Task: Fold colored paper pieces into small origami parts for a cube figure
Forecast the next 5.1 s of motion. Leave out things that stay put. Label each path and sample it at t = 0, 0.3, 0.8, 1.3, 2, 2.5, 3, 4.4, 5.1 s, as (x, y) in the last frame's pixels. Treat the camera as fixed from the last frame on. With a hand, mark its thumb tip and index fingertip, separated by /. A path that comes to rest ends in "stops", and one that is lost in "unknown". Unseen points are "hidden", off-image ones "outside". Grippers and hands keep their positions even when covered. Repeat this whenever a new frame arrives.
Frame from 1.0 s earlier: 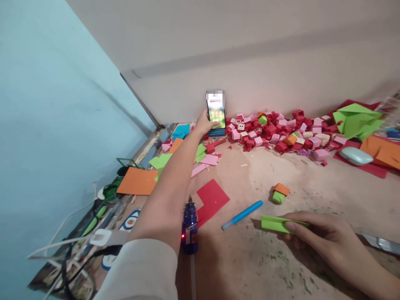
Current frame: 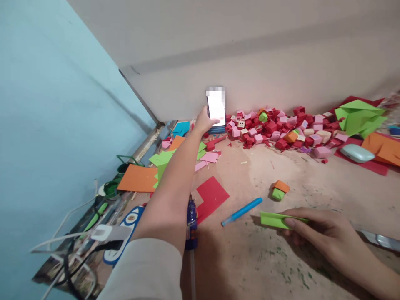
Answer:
folded green paper strip: (279, 221) (280, 221) (279, 222) (280, 222) (280, 222) (280, 222) (289, 226) (283, 218) (286, 230)
left hand: (219, 122)/(213, 107) (218, 124)/(212, 107) (220, 120)/(209, 104) (229, 109)/(207, 103) (225, 108)/(210, 105) (225, 108)/(211, 105) (261, 91)/(261, 89) (282, 218)/(276, 210) (290, 231)/(291, 238)
right hand: (283, 217)/(274, 222) (282, 218)/(278, 231) (282, 219)/(278, 229) (283, 219)/(279, 232) (283, 219)/(275, 227) (284, 219)/(278, 228) (292, 225)/(285, 230) (295, 226)/(276, 209) (291, 233)/(287, 240)

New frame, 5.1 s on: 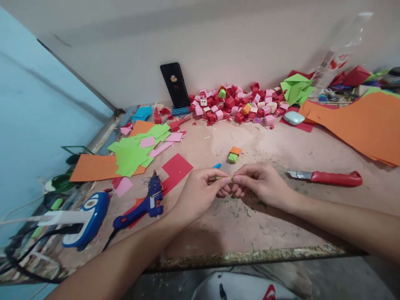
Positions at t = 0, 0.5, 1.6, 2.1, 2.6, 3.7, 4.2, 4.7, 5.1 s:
folded green paper strip: (231, 179) (229, 174) (230, 172) (235, 173) (224, 167) (237, 172) stops
left hand: (234, 179)/(235, 185) (232, 175)/(231, 182) (225, 169)/(224, 176) (226, 171)/(226, 179) (222, 168)/(223, 165) (230, 179)/(230, 177) (230, 182)/(235, 181) (230, 179)/(234, 179) (228, 177)/(232, 176)

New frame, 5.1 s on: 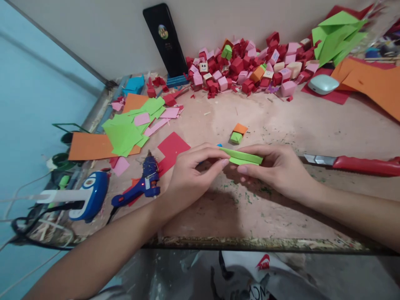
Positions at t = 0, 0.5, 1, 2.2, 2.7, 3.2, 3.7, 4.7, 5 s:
folded green paper strip: (240, 157) (235, 160) (236, 163) (235, 164) (237, 163) (234, 157) (235, 160) (233, 163) (230, 162)
left hand: (227, 161)/(232, 160) (230, 160)/(232, 159) (231, 161)/(230, 160) (234, 166)/(234, 169) (235, 163)/(226, 175) (234, 160)/(226, 170) (232, 155)/(232, 160) (231, 160)/(229, 173) (226, 155)/(224, 170)
right hand: (235, 173)/(228, 157) (234, 169)/(228, 169) (232, 174)/(229, 175) (229, 174)/(232, 183) (229, 170)/(242, 185) (238, 162)/(232, 164) (240, 159)/(229, 154) (234, 160)/(235, 169) (235, 160)/(234, 168)

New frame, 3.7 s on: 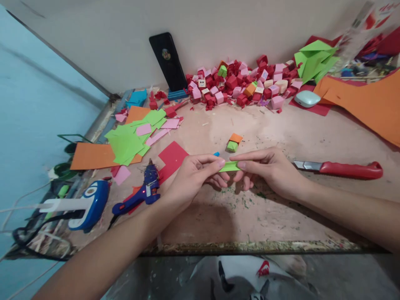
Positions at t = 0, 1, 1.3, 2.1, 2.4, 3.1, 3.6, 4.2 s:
folded green paper strip: (231, 167) (230, 169) (227, 168) (229, 171) (231, 175) (229, 169) (231, 170) (232, 169)
left hand: (229, 162)/(229, 167) (228, 167)/(226, 179) (224, 162)/(222, 176) (226, 168)/(228, 178) (229, 175)/(230, 183) (230, 176)/(234, 170) (230, 173)/(230, 173) (225, 170)/(228, 170)
right hand: (236, 166)/(226, 162) (231, 167)/(232, 175) (231, 166)/(231, 174) (229, 171)/(231, 179) (228, 175)/(228, 185) (231, 170)/(235, 179) (231, 168)/(232, 180) (230, 172)/(230, 182)

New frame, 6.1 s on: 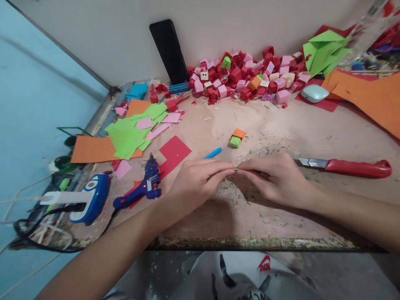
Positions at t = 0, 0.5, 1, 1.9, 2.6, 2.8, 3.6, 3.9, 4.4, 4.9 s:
folded green paper strip: (236, 169) (235, 170) (236, 169) (237, 180) (234, 173) (237, 171) (236, 171) (234, 170) (234, 171) (233, 177)
left hand: (229, 170)/(236, 171) (230, 172)/(237, 173) (235, 177)/(243, 166) (235, 178)/(238, 176) (232, 173)/(230, 174) (232, 170)/(230, 173) (234, 172)/(232, 173) (232, 172)/(231, 175) (231, 173)/(232, 177) (230, 172)/(227, 177)
right hand: (239, 174)/(239, 180) (240, 174)/(237, 178) (245, 166)/(238, 172) (240, 177)/(237, 179) (241, 178)/(232, 178) (234, 188)/(231, 173) (238, 178)/(232, 177) (238, 176)/(233, 180) (238, 177)/(234, 179) (239, 186)/(237, 191)

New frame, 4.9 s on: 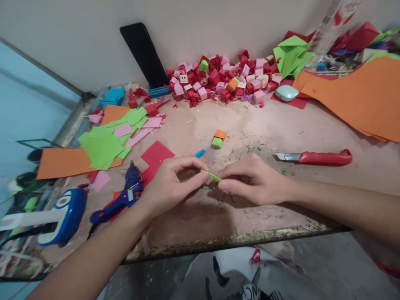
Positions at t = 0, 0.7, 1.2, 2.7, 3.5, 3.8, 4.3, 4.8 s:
folded green paper strip: (214, 177) (218, 185) (213, 173) (214, 168) (217, 168) (216, 170) stops
left hand: (210, 173)/(209, 178) (213, 180)/(211, 182) (212, 173)/(218, 170) (216, 173)/(218, 167) (211, 171)/(221, 167) (213, 172)/(219, 171) (214, 174)/(218, 171) (213, 171)/(215, 170)
right hand: (218, 185)/(219, 190) (220, 184)/(209, 190) (215, 175)/(216, 179) (219, 170)/(214, 173) (217, 171)/(215, 171) (219, 173)/(218, 177) (214, 175)/(211, 171) (214, 178)/(215, 169)

